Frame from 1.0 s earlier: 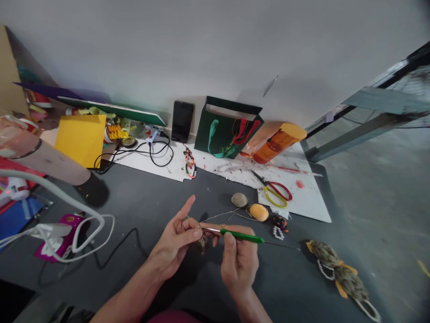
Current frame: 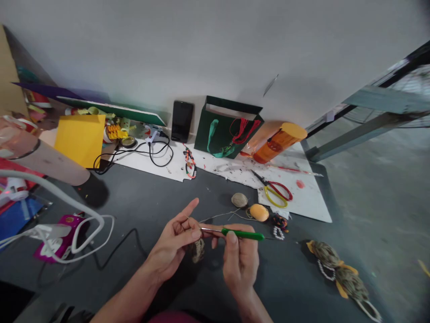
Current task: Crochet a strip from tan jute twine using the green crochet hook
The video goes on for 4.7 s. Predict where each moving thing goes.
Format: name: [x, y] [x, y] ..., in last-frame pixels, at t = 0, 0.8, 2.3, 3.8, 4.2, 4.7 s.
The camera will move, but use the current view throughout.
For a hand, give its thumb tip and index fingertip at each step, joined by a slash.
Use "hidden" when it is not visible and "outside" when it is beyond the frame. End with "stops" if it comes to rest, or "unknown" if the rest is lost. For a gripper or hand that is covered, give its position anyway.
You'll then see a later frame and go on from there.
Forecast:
green crochet hook: [241, 234] [240, 240] [231, 230] [246, 254] [225, 258] [243, 229]
crocheted jute strip: [199, 247] [197, 246] [210, 244] [210, 243] [197, 238] [207, 240]
left hand: [201, 231]/[198, 201] [202, 229]/[197, 199] [208, 237]/[198, 199] [204, 231]/[197, 201] [203, 231]/[188, 196] [202, 230]/[203, 205]
right hand: [231, 231]/[222, 230] [224, 234]/[215, 229] [219, 227]/[213, 227] [225, 244]/[217, 242] [212, 244]/[201, 235] [232, 227]/[225, 228]

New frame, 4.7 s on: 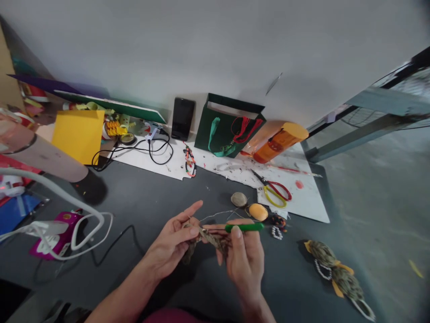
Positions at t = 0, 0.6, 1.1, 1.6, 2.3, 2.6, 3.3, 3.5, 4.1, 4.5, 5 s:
green crochet hook: [243, 228] [221, 256] [241, 229] [228, 246] [239, 230] [223, 234] [228, 235] [228, 224] [234, 220] [232, 213] [223, 209]
crocheted jute strip: [206, 239] [191, 244] [203, 240] [198, 245] [201, 251] [202, 250] [204, 239] [208, 234] [209, 232] [207, 226] [201, 227]
left hand: [202, 228]/[203, 203] [203, 232]/[201, 201] [200, 234]/[207, 209] [202, 230]/[199, 200] [202, 238]/[208, 210] [208, 242]/[204, 207] [204, 232]/[199, 199] [203, 231]/[199, 200] [199, 226]/[193, 198] [194, 222]/[193, 197] [193, 227]/[174, 178]
right hand: [232, 226]/[225, 227] [205, 238]/[202, 235] [230, 227]/[223, 227] [211, 236]/[206, 232] [228, 228]/[222, 229] [213, 230]/[209, 230] [215, 226]/[213, 228] [219, 220]/[217, 224] [225, 217]/[222, 221] [223, 210]/[217, 214] [212, 208]/[210, 211]

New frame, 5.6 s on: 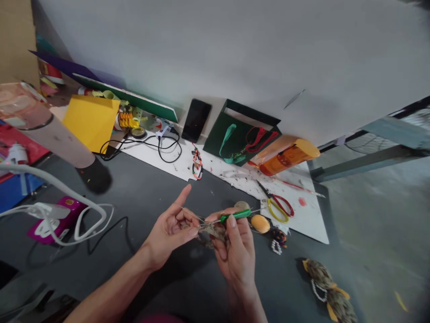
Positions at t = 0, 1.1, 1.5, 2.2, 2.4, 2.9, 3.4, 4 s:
green crochet hook: [236, 215] [241, 217] [239, 214] [246, 220] [245, 221] [246, 225] [247, 228] [249, 256]
crocheted jute strip: [212, 231] [212, 235] [211, 234] [211, 237] [211, 237] [210, 237] [211, 238] [208, 239]
right hand: [228, 213]/[223, 217] [234, 215]/[226, 221] [233, 212]/[225, 217] [236, 220]/[229, 223] [233, 218]/[228, 224] [232, 221]/[227, 226] [233, 223]/[229, 228] [221, 245]/[217, 241]

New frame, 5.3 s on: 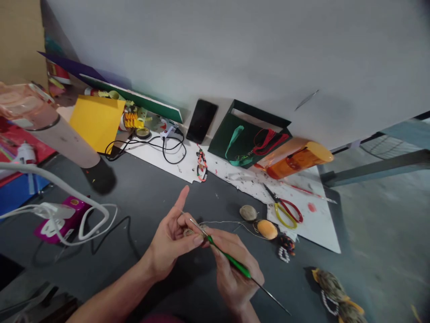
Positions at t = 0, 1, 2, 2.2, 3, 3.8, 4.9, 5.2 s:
green crochet hook: [232, 261] [248, 256] [230, 252] [227, 271] [239, 246] [219, 259] [224, 246] [225, 241]
crocheted jute strip: [200, 239] [202, 241] [197, 243] [198, 236] [208, 240] [194, 230] [198, 233] [201, 235]
left hand: [204, 235]/[184, 185] [198, 225]/[181, 184] [191, 230]/[182, 202] [192, 224]/[167, 184] [199, 227]/[197, 195] [202, 231]/[197, 195] stops
right hand: [213, 244]/[209, 241] [230, 247]/[225, 242] [218, 240]/[208, 234] [214, 248]/[205, 242] [221, 238]/[215, 230] [202, 237]/[199, 234] [206, 235]/[203, 231] [210, 232]/[206, 232]

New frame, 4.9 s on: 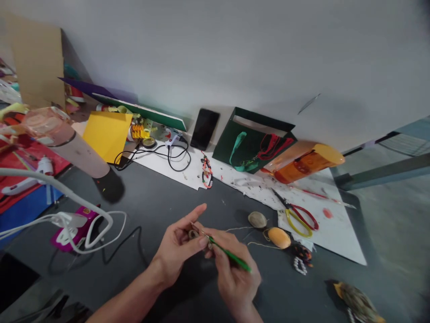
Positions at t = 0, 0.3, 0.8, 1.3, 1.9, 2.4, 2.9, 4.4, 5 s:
green crochet hook: [231, 256] [232, 250] [251, 241] [234, 238] [252, 241] [250, 240] [239, 245] [352, 272] [375, 311]
crocheted jute strip: [204, 241] [208, 244] [211, 258] [211, 247] [214, 252] [212, 257] [213, 250] [288, 296] outside
tan jute twine ball: [257, 220] [257, 220] [257, 220] [257, 220] [257, 220] [257, 220] [257, 220] [257, 220] [206, 203]
left hand: [208, 237]/[204, 206] [210, 240]/[205, 203] [205, 250]/[212, 213] [210, 247]/[207, 206] [207, 238]/[208, 208] [205, 246]/[213, 215] [207, 240]/[204, 207] [116, 245]/[130, 217] [158, 269]/[170, 243]
right hand: [213, 244]/[209, 240] [217, 241]/[213, 241] [237, 239]/[230, 239] [222, 235]/[215, 237] [236, 237]/[230, 237] [237, 240]/[233, 241] [222, 242]/[217, 238] [342, 269]/[337, 267] [375, 307]/[355, 294]

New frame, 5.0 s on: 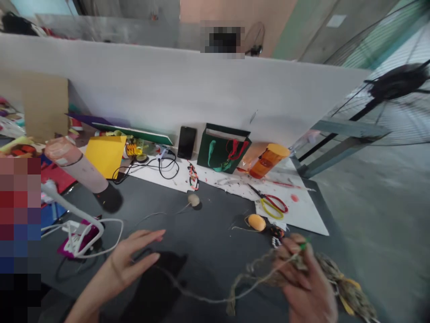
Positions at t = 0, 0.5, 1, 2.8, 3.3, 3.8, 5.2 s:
green crochet hook: [302, 247] [258, 234] [231, 226] hidden hidden [225, 225] [218, 228]
crocheted jute strip: [265, 271] [237, 254] [218, 242] hidden hidden [216, 254] [218, 263]
tan jute twine ball: [193, 200] [172, 195] [153, 191] [153, 191] [153, 191] [153, 191] [217, 205]
left hand: [157, 251]/[165, 231] [192, 144]/[186, 138] [194, 142]/[183, 131] unknown

